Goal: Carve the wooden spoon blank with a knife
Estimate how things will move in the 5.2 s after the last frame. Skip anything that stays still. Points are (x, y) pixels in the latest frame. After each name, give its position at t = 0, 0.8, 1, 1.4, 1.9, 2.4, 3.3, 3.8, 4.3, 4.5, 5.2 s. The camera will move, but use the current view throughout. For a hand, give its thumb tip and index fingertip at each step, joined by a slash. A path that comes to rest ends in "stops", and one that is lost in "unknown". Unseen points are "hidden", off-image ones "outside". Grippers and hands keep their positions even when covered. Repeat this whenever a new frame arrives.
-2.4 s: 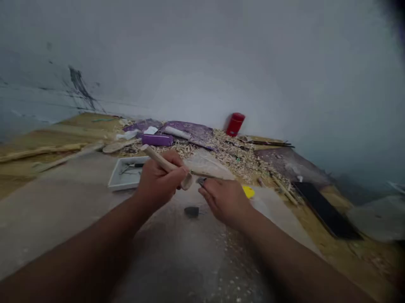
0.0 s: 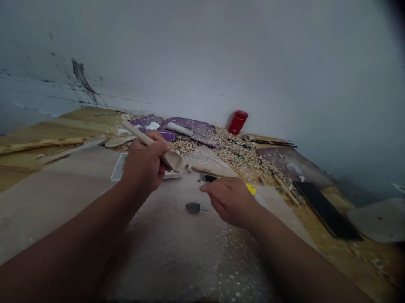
wooden spoon blank: (155, 146) (180, 165) (178, 162) (173, 159) (178, 163) (154, 148) (179, 167) (177, 171) (166, 163) (171, 168) (172, 166)
left hand: (178, 152)/(171, 156) (193, 172)/(190, 175) (190, 167)/(186, 171) (188, 163)/(182, 167) (192, 169)/(187, 172) (178, 153)/(170, 155) (194, 171)/(191, 177) (190, 171)/(186, 179) (183, 158)/(177, 166) (187, 164)/(182, 171) (187, 163)/(181, 169)
right hand: (211, 193)/(202, 193) (204, 194)/(188, 185) (207, 195)/(192, 186) (204, 190)/(196, 177) (201, 193)/(191, 184) (210, 185)/(202, 178) (204, 186)/(198, 184) (202, 186)/(200, 190) (208, 184)/(200, 182) (208, 186)/(200, 180) (207, 195)/(203, 198)

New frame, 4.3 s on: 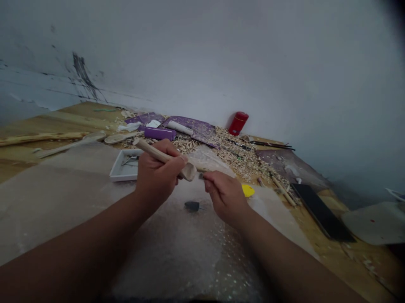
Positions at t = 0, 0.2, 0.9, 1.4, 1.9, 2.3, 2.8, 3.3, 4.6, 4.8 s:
wooden spoon blank: (168, 160) (172, 165) (174, 164) (178, 169) (175, 164) (178, 168) (176, 164) (182, 166) (186, 180) (182, 177)
small grey sanding bit on a metal shank: (202, 176) (202, 176) (198, 183) (199, 189) (195, 186) (194, 188) (199, 184) (197, 183) (193, 186) (194, 193)
left hand: (185, 156)/(178, 163) (189, 162)/(184, 169) (189, 161)/(182, 167) (189, 166)/(182, 167) (188, 166)/(181, 166) (192, 172)/(187, 172) (188, 167)/(183, 167) (194, 166)/(188, 170) (194, 162)/(190, 174) (189, 159)/(186, 171)
right hand: (208, 183)/(201, 181) (208, 185)/(201, 179) (207, 194)/(203, 196) (212, 195)/(208, 198) (205, 195)/(197, 192) (204, 197)/(198, 197) (212, 192)/(201, 189) (205, 188)/(199, 187) (203, 189)/(194, 191) (202, 193)/(195, 196)

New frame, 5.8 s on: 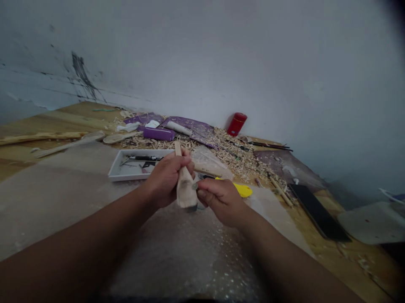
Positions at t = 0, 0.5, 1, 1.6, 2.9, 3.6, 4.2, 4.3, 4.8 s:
wooden spoon blank: (184, 175) (178, 169) (184, 178) (182, 177) (182, 177) (172, 163) (179, 168) (182, 172) (190, 184)
small grey sanding bit on a metal shank: (196, 187) (195, 197) (194, 191) (193, 200) (192, 197) (181, 215) (195, 187) (196, 184) (198, 191)
left hand: (190, 160)/(187, 160) (185, 157)/(180, 150) (193, 165)/(188, 159) (192, 165)/(189, 160) (193, 166)/(189, 159) (181, 154)/(174, 151) (183, 156)/(176, 151) (186, 159)/(180, 153) (194, 172)/(192, 167)
right hand: (199, 193)/(202, 206) (198, 200)/(191, 206) (201, 194)/(196, 202) (198, 199)/(197, 208) (198, 198)/(198, 208) (191, 212)/(188, 222) (199, 190)/(196, 197) (200, 190)/(198, 197) (201, 192)/(199, 195)

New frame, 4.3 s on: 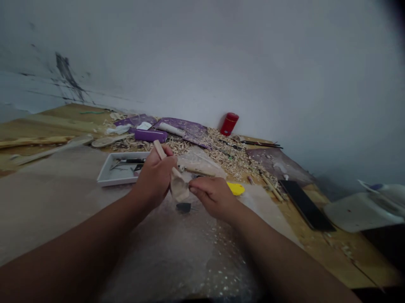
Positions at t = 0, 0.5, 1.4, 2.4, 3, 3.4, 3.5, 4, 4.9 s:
wooden spoon blank: (173, 173) (182, 185) (178, 206) (188, 172) (190, 180) (186, 171) (189, 174) (186, 175) (191, 184)
small grey sanding bit on a metal shank: (188, 185) (190, 192) (189, 199) (198, 174) (195, 179) (203, 173) (201, 174) (191, 177) (196, 180)
left hand: (178, 160)/(171, 155) (186, 174)/(184, 169) (200, 173)/(202, 187) (201, 180)/(201, 173) (197, 195)/(199, 189) (192, 181)/(193, 174) (194, 184)/(194, 176) (196, 188)/(197, 181) (191, 192)/(194, 187)
right hand: (192, 190)/(191, 198) (194, 193)/(192, 196) (193, 198)/(191, 198) (204, 179)/(202, 183) (203, 185)/(203, 190) (210, 178)/(207, 180) (208, 179)/(202, 178) (201, 186)/(196, 182) (207, 187)/(201, 189)

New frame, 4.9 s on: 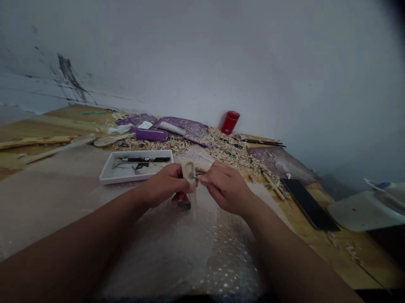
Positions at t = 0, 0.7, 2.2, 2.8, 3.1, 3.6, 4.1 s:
wooden spoon blank: (190, 182) (190, 180) (191, 169) (190, 168) (192, 167) (190, 171) (184, 164)
small grey sanding bit on a metal shank: (196, 178) (199, 165) (197, 166) (195, 169) (204, 165) stops
left hand: (190, 190)/(194, 185) (197, 177)/(195, 187) (198, 179)/(193, 179) (197, 181)/(193, 179) (197, 180)/(193, 181) (192, 165)/(200, 174) (191, 161)/(192, 172)
right hand: (207, 185)/(201, 187) (208, 174)/(200, 169) (205, 174)/(202, 176) (204, 175)/(201, 177) (209, 172)/(204, 169) stops

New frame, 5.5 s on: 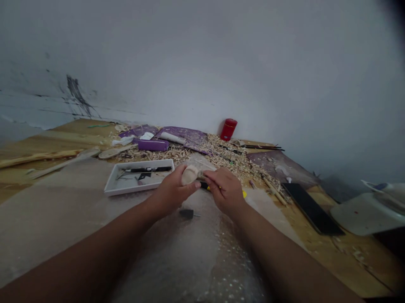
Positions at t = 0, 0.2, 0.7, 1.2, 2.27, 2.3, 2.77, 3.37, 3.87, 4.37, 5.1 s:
wooden spoon blank: (189, 176) (190, 179) (193, 180) (195, 181) (194, 182) (194, 182) stops
small grey sanding bit on a metal shank: (201, 174) (200, 179) (201, 180) (207, 179) hidden hidden (200, 184) stops
left hand: (200, 184)/(195, 177) (197, 186)/(194, 179) (200, 187)/(191, 190) (202, 187)/(191, 194) (203, 186)/(201, 186) (204, 186)/(202, 187) (198, 189)/(202, 180) (199, 191)/(197, 190) stops
right hand: (208, 181)/(202, 176) (204, 182)/(201, 181) (203, 181)/(206, 183) (204, 180)/(206, 183) (202, 183)/(204, 188) (201, 184)/(204, 190) (204, 182)/(208, 192) stops

